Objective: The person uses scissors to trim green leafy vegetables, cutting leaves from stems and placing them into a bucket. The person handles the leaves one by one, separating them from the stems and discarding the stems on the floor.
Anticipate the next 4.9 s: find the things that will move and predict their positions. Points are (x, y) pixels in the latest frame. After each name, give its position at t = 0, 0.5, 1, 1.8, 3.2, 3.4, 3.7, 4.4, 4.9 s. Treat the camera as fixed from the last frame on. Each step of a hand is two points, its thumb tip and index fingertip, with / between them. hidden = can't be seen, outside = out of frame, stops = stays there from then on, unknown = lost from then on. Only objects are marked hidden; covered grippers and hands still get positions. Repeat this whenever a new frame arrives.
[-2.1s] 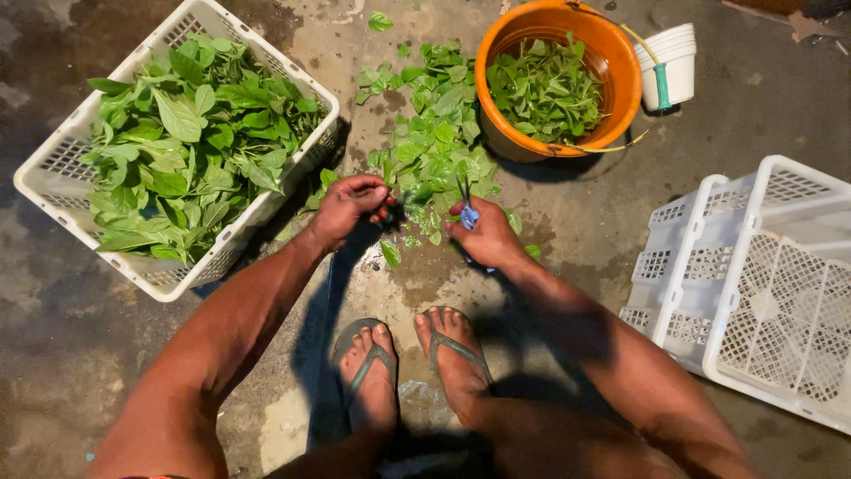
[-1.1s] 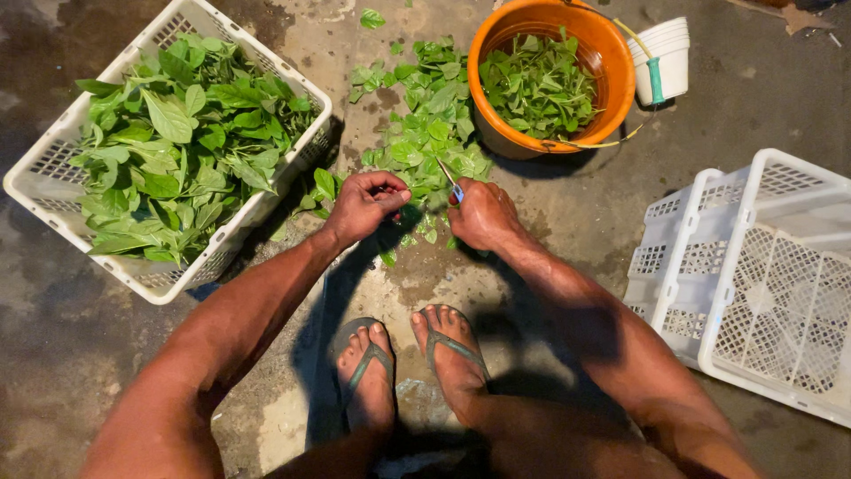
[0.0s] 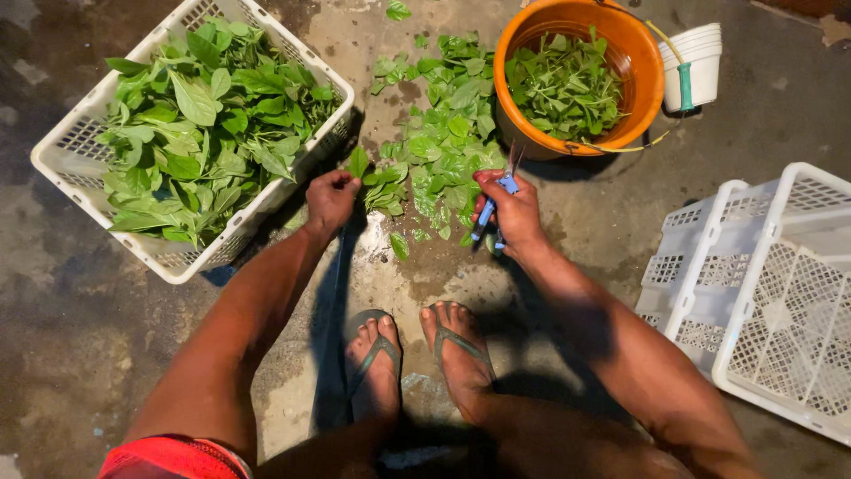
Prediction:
blue-handled scissors: (507, 185) (454, 217) (458, 203) (469, 204) (495, 199) (482, 208) (465, 206) (488, 193) (480, 189)
green leafy sprig: (375, 178) (412, 147) (436, 163) (446, 191) hidden hidden hidden hidden hidden
green leafy sprig: hidden hidden hidden hidden (389, 187) (404, 178) (437, 164) (449, 181) (450, 188)
left hand: (358, 183)/(351, 178) (394, 147)/(402, 154) (423, 174)/(425, 174) (433, 197)/(435, 203) (369, 192)/(373, 194) (378, 184)/(382, 183) (404, 173)/(408, 171) (418, 192)/(423, 194) (420, 199)/(423, 205)
right hand: (482, 179)/(477, 178) (436, 230)/(441, 213) (438, 224)/(448, 200) (472, 225)/(469, 207) (472, 203)/(469, 197) (459, 214)/(462, 206) (449, 221)/(452, 206) (474, 212)/(481, 197) (488, 201)/(486, 191)

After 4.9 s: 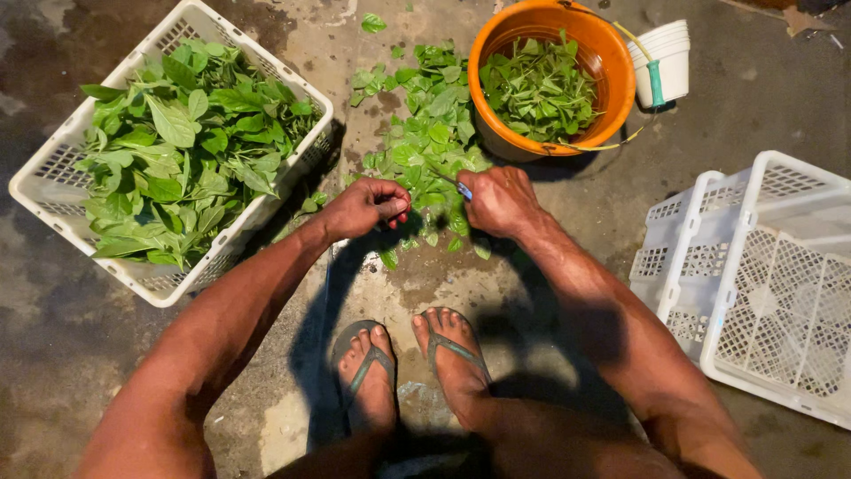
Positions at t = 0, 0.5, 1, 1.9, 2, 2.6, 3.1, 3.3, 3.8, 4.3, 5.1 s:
blue-handled scissors: (463, 190) (483, 165) (440, 197) (424, 142) (449, 132) (501, 139) (442, 193) (443, 185) (468, 185) (470, 181) (516, 161)
green leafy sprig: hidden hidden (364, 191) (383, 174) (385, 177) (386, 161) (405, 178) (414, 175) (434, 178) (435, 196) hidden
left hand: (404, 203)/(408, 209) (394, 185)/(401, 190) (349, 204)/(342, 201) (368, 190)/(364, 190) (368, 188)/(366, 187) (360, 180)/(360, 176) (375, 179)/(378, 172) (389, 180)/(391, 173) (398, 177)/(403, 174) (403, 198)/(404, 203) (362, 190)/(356, 183)
right hand: (471, 201)/(469, 191) (456, 168)/(459, 169) (432, 204)/(425, 192) (418, 148)/(411, 119) (436, 135)/(434, 104) (487, 148)/(501, 113) (435, 215)/(437, 196) (438, 208)/(443, 187) (462, 200)/(463, 178) (457, 192)/(457, 178) (490, 159)/(491, 143)

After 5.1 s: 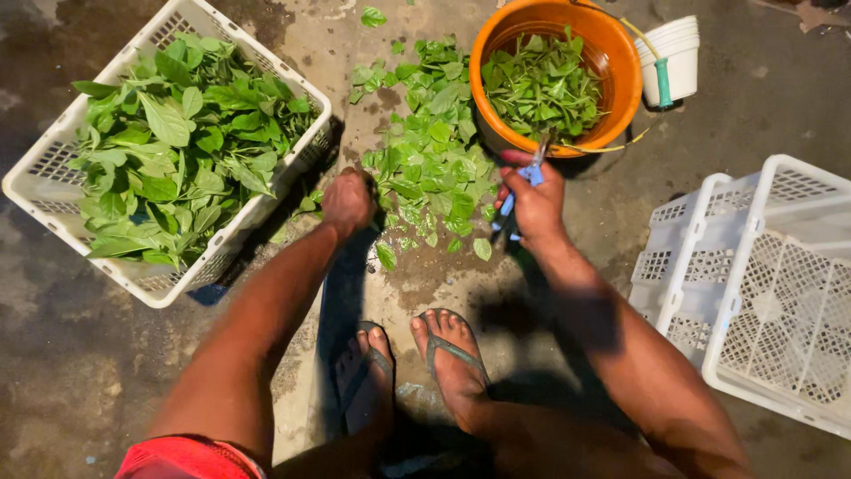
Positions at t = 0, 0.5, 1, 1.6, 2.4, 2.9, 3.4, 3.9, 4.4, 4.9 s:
blue-handled scissors: (531, 173) (476, 204) (462, 221) (443, 202) (460, 195) (458, 191) (451, 200) (467, 197) (473, 195) (512, 144)
green leafy sprig: hidden (396, 182) (416, 178) (432, 153) (430, 153) (429, 155) (429, 169) (433, 177) (438, 182) (478, 160)
left hand: (369, 198)/(363, 191) (368, 185)/(368, 187) (390, 195)/(383, 195) (412, 180)/(407, 173) (410, 176)/(406, 170) (409, 182)/(408, 177) (409, 190)/(409, 183) (409, 197)/(410, 188) (408, 203)/(410, 194) (388, 185)/(389, 179)
right hand: (503, 170)/(504, 153) (453, 211)/(451, 199) (446, 236)/(446, 223) (429, 208)/(434, 216) (447, 204)/(459, 207) (443, 201)/(457, 200) (445, 217)/(453, 203) (463, 214)/(470, 203) (471, 212)/(471, 201) (488, 148)/(490, 145)

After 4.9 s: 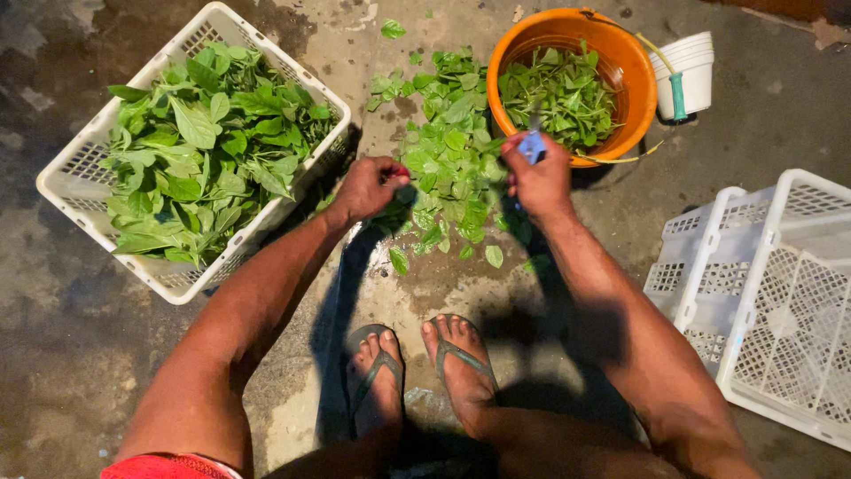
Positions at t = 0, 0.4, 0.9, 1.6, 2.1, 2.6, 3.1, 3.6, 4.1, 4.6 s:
blue-handled scissors: (531, 146) (549, 158) (493, 196) (462, 204) (483, 200) (492, 200) (464, 214) (484, 187) (590, 139) (523, 168)
green leafy sprig: hidden (385, 209) (402, 200) (434, 188) (446, 195) (448, 193) (437, 178) (447, 186) hidden hidden
left hand: (406, 184)/(407, 179) (370, 219)/(352, 212) (378, 204)/(377, 197) (410, 190)/(415, 190) (419, 196)/(419, 201) (417, 190)/(417, 187) (419, 172)/(418, 165) (425, 189)/(427, 184) (376, 203)/(369, 196) (366, 224)/(357, 221)
right hand: (507, 149)/(508, 147) (524, 152)/(528, 143) (471, 201)/(473, 193) (451, 224)/(456, 206) (486, 210)/(486, 193) (483, 217)/(489, 203) (445, 231)/(446, 221) (459, 191)/(460, 187) (567, 125)/(578, 114) (496, 167)/(497, 157)

